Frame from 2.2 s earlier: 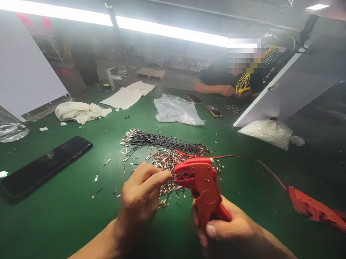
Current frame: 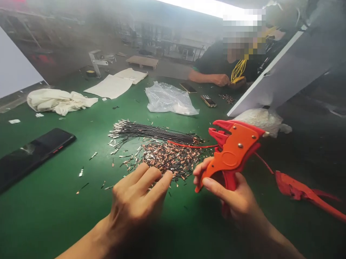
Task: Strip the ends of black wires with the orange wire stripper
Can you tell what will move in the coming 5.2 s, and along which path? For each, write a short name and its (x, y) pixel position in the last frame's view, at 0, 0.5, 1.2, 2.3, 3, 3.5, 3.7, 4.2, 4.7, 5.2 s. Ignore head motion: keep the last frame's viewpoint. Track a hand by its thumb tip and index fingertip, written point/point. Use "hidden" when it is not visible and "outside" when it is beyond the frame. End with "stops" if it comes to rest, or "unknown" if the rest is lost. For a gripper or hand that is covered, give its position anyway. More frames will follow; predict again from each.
orange and red wire stripper: (229, 159) (208, 180) (202, 192) (202, 184) (217, 166) (213, 177) (207, 179) (184, 185) (201, 158) (206, 161)
short black wire: hidden hidden (163, 166) (163, 168) (178, 182) (188, 192) (190, 193) hidden hidden hidden
left hand: (162, 177)/(172, 176) (146, 163)/(153, 160) (148, 167)/(162, 166) (157, 171)/(164, 167) (166, 184)/(175, 185) (179, 198)/(184, 193) (183, 202)/(188, 200) (173, 198)/(183, 209) (174, 193)/(176, 206) (176, 193)/(185, 191)
right hand: (203, 177)/(201, 172) (200, 211)/(189, 201) (196, 230)/(194, 223) (198, 209)/(195, 215) (197, 184)/(194, 176) (196, 193)/(194, 188) (194, 192)/(191, 189) (186, 189)/(183, 182) (202, 171)/(196, 163) (194, 175)/(190, 171)

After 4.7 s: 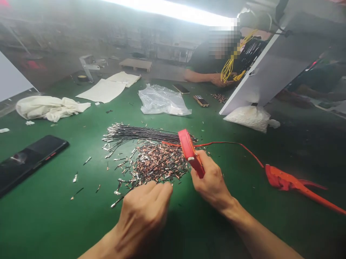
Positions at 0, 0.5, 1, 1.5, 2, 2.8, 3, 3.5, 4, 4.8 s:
orange and red wire stripper: (192, 156) (195, 159) (193, 168) (199, 154) (199, 153) (196, 154) (195, 154) (193, 154) (190, 155) (189, 155)
left hand: (166, 192)/(168, 204) (168, 192)/(176, 189) (171, 190)/(176, 188) (177, 210)/(183, 204) (173, 206)/(182, 205) unknown
right hand: (194, 168)/(188, 161) (184, 173)/(181, 169) (180, 186)/(177, 181) (190, 173)/(184, 166) (193, 169)/(185, 163) unknown

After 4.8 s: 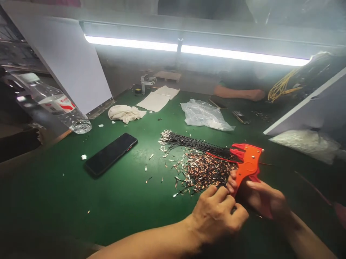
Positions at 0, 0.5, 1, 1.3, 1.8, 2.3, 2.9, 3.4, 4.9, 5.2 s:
orange and red wire stripper: (249, 168) (251, 169) (254, 190) (246, 195) (243, 187) (242, 193) (245, 199) (244, 197) (237, 185) (250, 189)
short black wire: hidden hidden hidden hidden (213, 186) (225, 190) (226, 198) (222, 196) hidden hidden
left hand: (236, 210)/(238, 209) (230, 195)/(234, 195) (203, 169)/(208, 169) (197, 174)/(204, 173) (203, 182)/(208, 181) (212, 189)/(223, 191) (218, 196)/(227, 203) (218, 197)/(226, 205) (208, 190)/(211, 191) (193, 174)/(199, 169)
right hand: (249, 184)/(236, 178) (249, 187)/(238, 178) (262, 219)/(239, 207) (258, 225)/(233, 211) (259, 227)/(227, 203) (267, 224)/(235, 224) (264, 225)/(246, 236) (251, 208)/(246, 235) (244, 195)/(236, 212) (257, 212)/(236, 210)

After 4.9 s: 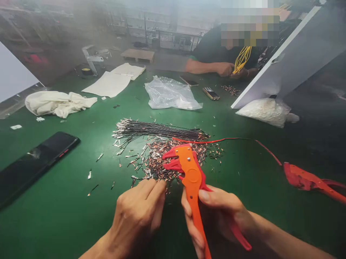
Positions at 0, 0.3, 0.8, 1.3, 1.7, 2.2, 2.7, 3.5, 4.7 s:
orange and red wire stripper: (193, 177) (206, 180) (203, 188) (202, 197) (202, 202) (202, 197) (200, 200) (197, 195) (197, 201)
short black wire: hidden hidden hidden (151, 176) (158, 180) (160, 181) (158, 179) stops
left hand: (162, 190)/(167, 190) (140, 176)/(144, 170) (131, 175)/(138, 174) (134, 177)/(145, 179) (140, 185)/(155, 181) (142, 185)/(154, 181) (144, 182)/(154, 179) (148, 183)/(155, 180) (143, 182)/(154, 177)
right hand: (199, 189)/(191, 212) (210, 212)/(190, 210) (209, 229)/(184, 211) (214, 240)/(186, 221) (211, 250)/(190, 233) (207, 235)/(199, 231) (196, 232)/(200, 235) (196, 218)/(197, 229) (196, 239)/(189, 244)

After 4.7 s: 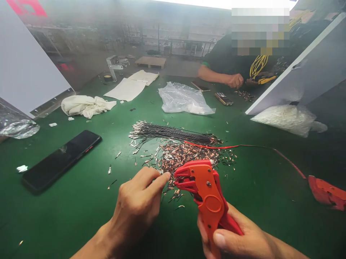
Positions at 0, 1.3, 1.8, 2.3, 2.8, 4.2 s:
orange and red wire stripper: (212, 204) (217, 204) (214, 200) (228, 189) (201, 205) (194, 203)
left hand: (159, 180)/(170, 176) (158, 182)/(169, 178) (164, 182)/(171, 181) (162, 180)/(165, 178) (159, 173)/(160, 176) (183, 204)/(191, 199)
right hand: (213, 239)/(204, 246) (214, 238)/(214, 248) (212, 223)/(217, 248) (237, 222)/(208, 219) (209, 205)/(203, 187) (206, 192)/(200, 196)

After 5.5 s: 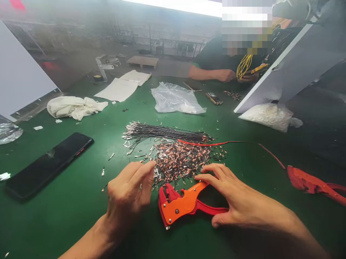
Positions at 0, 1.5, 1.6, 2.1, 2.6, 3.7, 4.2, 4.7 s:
orange and red wire stripper: (188, 202) (203, 182) (202, 182) (195, 177) (197, 186) (209, 161) (199, 167) (207, 165)
short black wire: hidden (162, 170) (162, 170) (169, 182) (179, 190) hidden hidden hidden
left hand: (151, 170)/(156, 166) (152, 178)/(156, 173) (151, 179)/(156, 173) (158, 183)/(165, 179) (170, 195)/(179, 197) (168, 183)/(176, 183) (174, 189)/(181, 191) (161, 181)/(168, 180)
right hand: (212, 216)/(196, 182) (232, 208)/(191, 204) (229, 199)/(190, 204) (219, 194)/(190, 212) (219, 201)/(194, 229) (210, 188)/(195, 183) (204, 194)/(186, 189) (211, 200)/(193, 187)

